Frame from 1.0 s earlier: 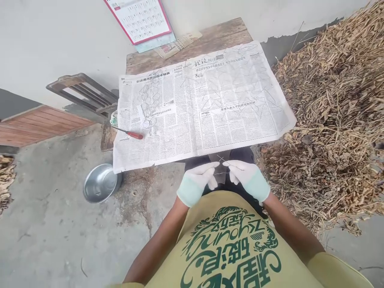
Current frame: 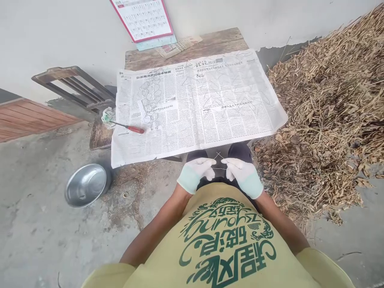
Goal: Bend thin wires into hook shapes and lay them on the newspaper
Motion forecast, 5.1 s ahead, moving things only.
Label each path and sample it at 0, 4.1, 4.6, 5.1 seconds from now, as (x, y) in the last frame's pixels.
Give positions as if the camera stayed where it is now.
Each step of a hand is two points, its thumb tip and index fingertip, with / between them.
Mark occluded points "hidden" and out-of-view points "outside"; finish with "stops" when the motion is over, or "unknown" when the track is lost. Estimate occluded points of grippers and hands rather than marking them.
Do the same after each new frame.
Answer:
left hand: (215, 161)/(216, 163) (150, 95)/(150, 98) (147, 97)/(144, 102) (141, 100)/(138, 103)
right hand: (228, 163)/(221, 163) (238, 180)/(236, 177) (230, 170)/(225, 170) (230, 173)/(227, 174)

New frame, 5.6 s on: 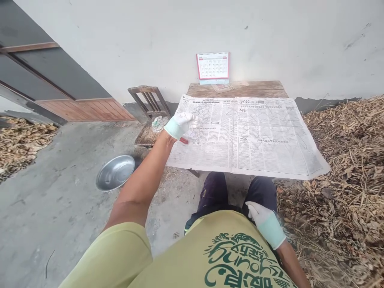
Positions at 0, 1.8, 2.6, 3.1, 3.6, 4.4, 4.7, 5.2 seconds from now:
thin metal wire: hidden (225, 144) (232, 151) (233, 151) (237, 153) (235, 163) (236, 166) (233, 170)
left hand: (195, 116)/(194, 118) (217, 141)/(217, 146) (207, 135)/(205, 139) (218, 151)/(213, 154) (200, 136)/(196, 139) (238, 165)/(233, 170) (231, 168)/(231, 172) (231, 167)/(229, 173)
right hand: (250, 204)/(244, 205) (229, 149)/(231, 163) (231, 155)/(231, 168) (234, 153)/(233, 167) (237, 154)/(235, 170) (234, 161)/(239, 173) (238, 157)/(235, 173) (237, 166)/(233, 169)

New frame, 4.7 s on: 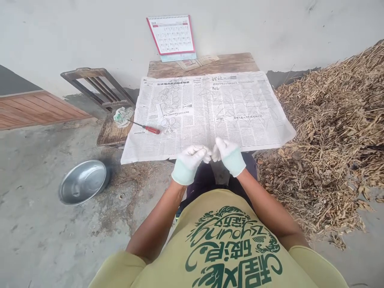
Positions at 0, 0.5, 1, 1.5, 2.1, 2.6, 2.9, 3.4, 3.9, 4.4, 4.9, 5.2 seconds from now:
thin metal wire: (213, 147) (211, 152) (215, 153) (216, 153) (218, 153) (215, 155) (216, 156) (216, 158) (216, 157) (216, 160) (215, 159) (217, 157)
left hand: (208, 149)/(210, 153) (208, 148)/(208, 155) (213, 155)/(213, 160) (217, 159)/(215, 165) (218, 159)/(215, 163) (217, 157)/(215, 167) (220, 160)/(217, 168) (218, 159)/(217, 166) (214, 158)/(214, 153) (211, 155)/(213, 161) (211, 152)/(213, 155) (217, 161)/(215, 154)
right hand: (215, 137)/(214, 154) (214, 146)/(211, 151) (216, 145)/(214, 151) (217, 145)/(219, 156) (221, 144)/(216, 149) (216, 148)/(219, 158) (216, 150)/(217, 158) (219, 157)/(214, 158) (220, 159)/(219, 166) (218, 161)/(218, 169) (220, 161)/(215, 164) (220, 157)/(218, 162)

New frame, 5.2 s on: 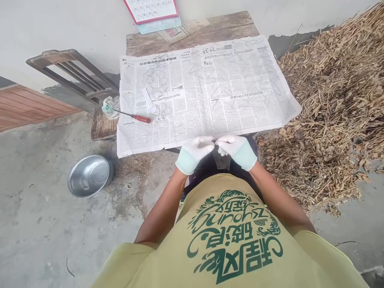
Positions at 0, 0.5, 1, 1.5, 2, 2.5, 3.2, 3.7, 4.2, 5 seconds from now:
left hand: (214, 146)/(213, 139) (219, 152)/(216, 149) (216, 151)/(215, 151) (218, 155)/(216, 156) (220, 159)/(218, 160) (221, 153)/(219, 158) (225, 159)/(222, 166) (230, 163)/(225, 171) (226, 160)/(225, 165) (224, 156)/(224, 162)
right hand: (218, 142)/(216, 147) (217, 143)/(212, 144) (216, 145)/(210, 144) (224, 141)/(216, 144) (219, 150)/(216, 152) (221, 147)/(219, 148) (219, 155)/(220, 152) (221, 149)/(222, 151) unknown

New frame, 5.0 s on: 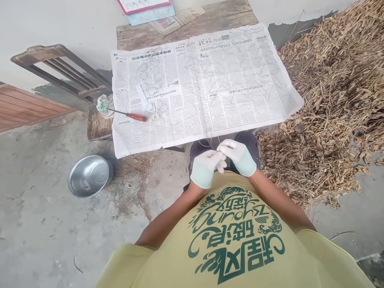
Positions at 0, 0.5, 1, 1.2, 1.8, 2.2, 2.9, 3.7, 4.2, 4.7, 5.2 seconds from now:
thin metal wire: (211, 144) (218, 146) (217, 143) (217, 142) (219, 144) (218, 145) (220, 146) (222, 151) (223, 155) (225, 152) (228, 143)
left hand: (224, 154)/(224, 159) (207, 141)/(209, 137) (204, 142)/(204, 138) (203, 146)/(205, 137) (207, 152)/(209, 155) (208, 149)/(213, 149) unknown
right hand: (221, 146)/(218, 151) (229, 147)/(228, 155) (226, 142)/(226, 144) (227, 139)/(228, 143) (230, 132)/(232, 138) (229, 133)/(223, 145) (232, 130)/(224, 143) (233, 134)/(222, 151) (230, 135)/(223, 153) (229, 136)/(224, 152) (223, 151)/(221, 157)

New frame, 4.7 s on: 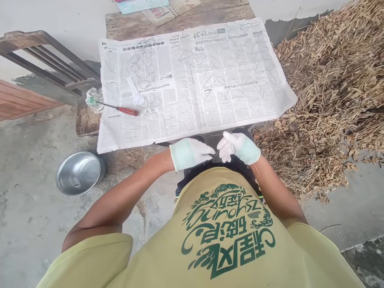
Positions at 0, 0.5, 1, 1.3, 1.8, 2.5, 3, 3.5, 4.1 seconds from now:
thin metal wire: (218, 148) (221, 138) (221, 139) (220, 139) (214, 141) (214, 145) (214, 146) (213, 144) (213, 149)
left hand: (210, 156)/(211, 158) (206, 155)/(210, 157) (208, 151)/(209, 152) (203, 145)/(208, 142) (202, 150)/(202, 142) (192, 145)/(197, 149) (203, 136)/(208, 141) (205, 148)/(204, 142) (208, 152)/(210, 146)
right hand: (222, 132)/(218, 148) (216, 147)/(214, 152) (217, 146)/(214, 154) (219, 144)/(214, 151) (221, 141)/(213, 149) (211, 156)/(206, 169) (212, 153)/(205, 167) (211, 148)/(204, 157) (220, 143)/(214, 154)

